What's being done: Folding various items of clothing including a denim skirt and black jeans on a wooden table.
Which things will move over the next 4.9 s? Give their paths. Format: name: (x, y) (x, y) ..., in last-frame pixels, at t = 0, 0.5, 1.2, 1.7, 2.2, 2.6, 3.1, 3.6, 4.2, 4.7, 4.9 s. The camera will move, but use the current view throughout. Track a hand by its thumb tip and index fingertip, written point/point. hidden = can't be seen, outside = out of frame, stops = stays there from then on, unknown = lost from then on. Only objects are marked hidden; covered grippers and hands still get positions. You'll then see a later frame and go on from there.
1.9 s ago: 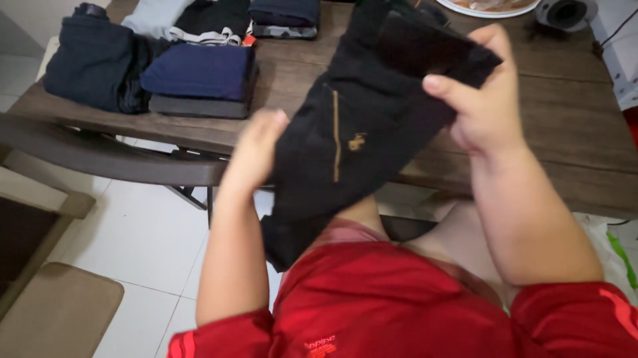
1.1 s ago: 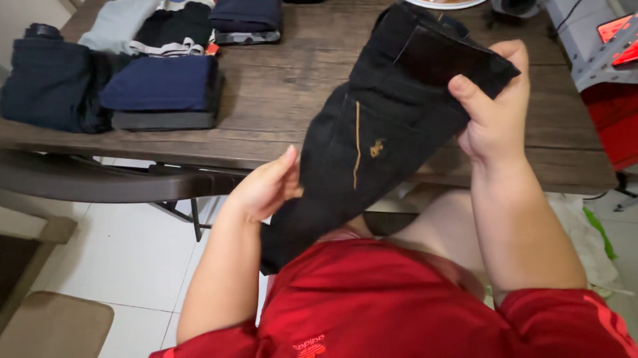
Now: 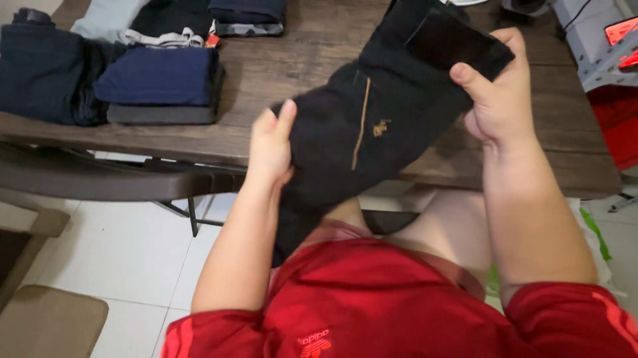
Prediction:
black jeans with gold stitching: (364, 129) (382, 131) (389, 115) (377, 111) (363, 121) (366, 113) (370, 123) (366, 125) (383, 123) (376, 133) (378, 135)
left hand: (293, 99)/(304, 108) (354, 93)/(349, 100) (375, 114)/(376, 113) (361, 129)/(364, 126) (290, 203)/(293, 211) (319, 235)/(313, 192) (319, 202)/(321, 193) (309, 195)/(310, 180) (344, 216)/(332, 183) (319, 233)/(327, 191) (318, 241)/(335, 205)
right hand: (452, 66)/(483, 49) (473, 42)/(485, 22) (462, 11)/(484, 8) (367, 98)/(363, 65) (358, 98)/(361, 68) (359, 198)/(353, 173) (361, 216)/(365, 207) (362, 232)/(355, 205) (357, 222)/(375, 193) (383, 230)/(381, 220) (381, 248)/(387, 238)

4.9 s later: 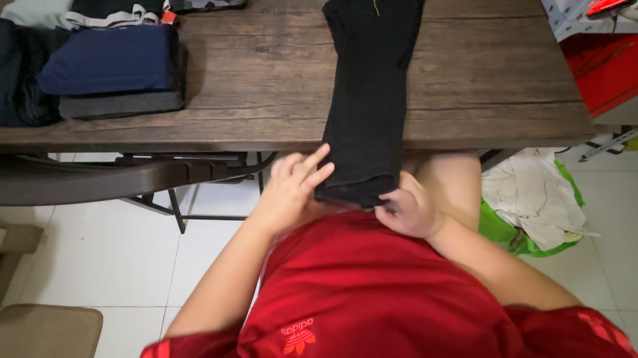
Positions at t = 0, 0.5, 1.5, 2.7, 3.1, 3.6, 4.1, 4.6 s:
black jeans with gold stitching: (369, 87) (373, 96) (372, 70) (379, 84) (366, 85) (373, 91) (386, 90) (379, 82)
left hand: (318, 200)/(332, 161) (344, 176)/(349, 167) (358, 101)/(365, 98) (372, 169)/(363, 151) (374, 129)/(349, 129) (367, 162)/(355, 150) (376, 160)/(372, 151) (366, 142)/(359, 128)
right hand: (379, 201)/(384, 188) (392, 165)/(380, 142) (400, 66)/(394, 52) (444, 120)/(456, 83) (402, 149)/(408, 126) (418, 148)/(424, 110) (441, 152)/(460, 151) (437, 137)/(444, 132)

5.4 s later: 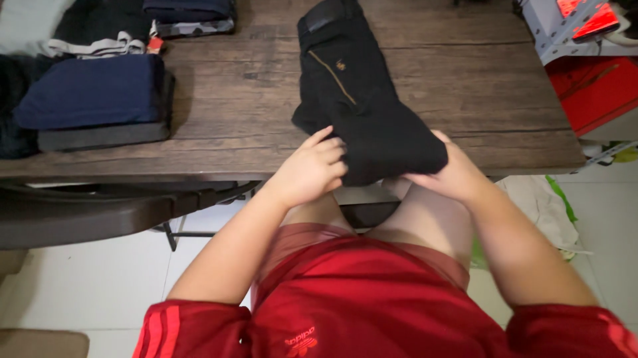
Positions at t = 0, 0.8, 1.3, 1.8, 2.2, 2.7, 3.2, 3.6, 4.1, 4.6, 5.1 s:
black jeans with gold stitching: (364, 107) (367, 83) (339, 79) (366, 84) (363, 89) (378, 91) (378, 88) (380, 96) (377, 98) (365, 89) (366, 91)
left hand: (338, 185)/(340, 173) (321, 101)/(324, 84) (310, 101)/(306, 79) (323, 89)/(320, 79) (339, 82)/(332, 81) (310, 98)/(306, 91) (313, 96)/(307, 90) (337, 99)/(332, 99) (334, 98)/(331, 100) (335, 101)/(331, 102) (336, 108)/(333, 106)
right hand: (404, 176)/(402, 146) (443, 128)/(433, 119) (426, 119)/(421, 77) (514, 131)/(486, 123) (390, 84)/(400, 48) (521, 74)/(511, 96) (519, 68)/(496, 105) (445, 120)/(445, 109) (431, 110)/(439, 110) (377, 71)/(387, 72) (384, 63)/(399, 65)

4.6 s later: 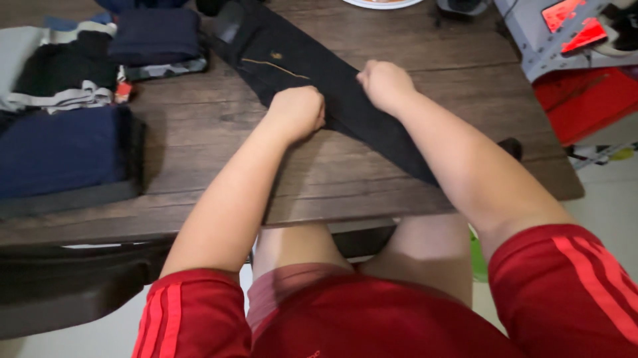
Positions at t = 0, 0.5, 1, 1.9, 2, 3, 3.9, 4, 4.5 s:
black jeans with gold stitching: (347, 99) (348, 102) (362, 106) (364, 108) (365, 108) (366, 114) (366, 108) (362, 104) (355, 113)
left hand: (318, 114)/(314, 114) (320, 122)/(317, 119) (325, 140)/(322, 128) (350, 133)/(345, 127) (350, 130)/(345, 125) (350, 149)/(360, 113) (388, 133)/(387, 84) (381, 116)/(367, 66) (366, 113)/(337, 74)
right hand: (357, 81)/(367, 81) (364, 73)/(379, 74) (404, 124)/(417, 109) (474, 194)/(516, 181) (473, 194)/(511, 180) (497, 181)/(517, 166) (481, 173)/(502, 130) (484, 176)/(509, 133) (483, 149)/(513, 120)

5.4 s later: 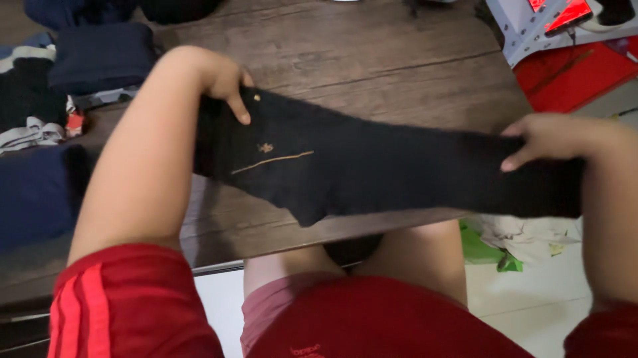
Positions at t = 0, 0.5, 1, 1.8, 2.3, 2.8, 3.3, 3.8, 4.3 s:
black jeans with gold stitching: (359, 167) (316, 125) (308, 128) (309, 133) (311, 131) stops
left hand: (243, 121)/(250, 90) (164, 169)/(148, 132) (341, 135)/(342, 100) (331, 95)/(322, 96) (293, 81)/(290, 87) (304, 91)/(296, 75) (364, 141)/(367, 100) stops
right hand: (501, 172)/(498, 146) (469, 157)/(462, 135) (427, 117)/(437, 91) (475, 96)/(482, 82) (505, 86)/(508, 77) (491, 112)/(509, 74) (492, 123)/(503, 85) (502, 112)/(508, 103) (506, 116)/(516, 105)

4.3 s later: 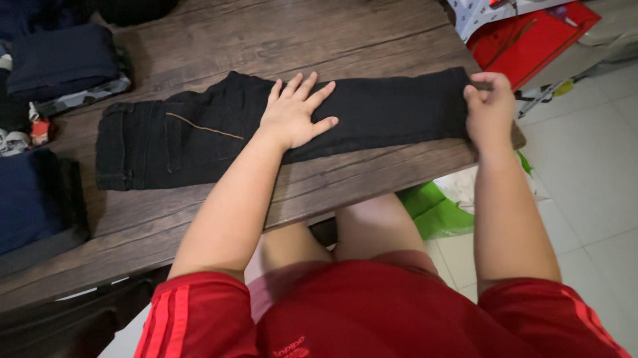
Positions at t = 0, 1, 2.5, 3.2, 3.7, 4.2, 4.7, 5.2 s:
black jeans with gold stitching: (284, 123) (282, 121) (337, 121) (303, 123) (301, 118) (308, 113) (305, 117) (301, 122)
left hand: (336, 123)/(332, 83) (134, 110)/(72, 94) (356, 159)/(342, 103) (273, 106)/(290, 105) (266, 64)/(287, 78) (300, 53)/(295, 35) (355, 135)/(359, 96) (355, 145)/(357, 111)
right hand: (466, 89)/(474, 77) (338, 97)/(349, 48) (445, 101)/(462, 82) (287, 134)/(286, 114) (295, 151)/(275, 109) (292, 183)/(281, 123) (300, 142)/(288, 129) (298, 151)/(288, 131)

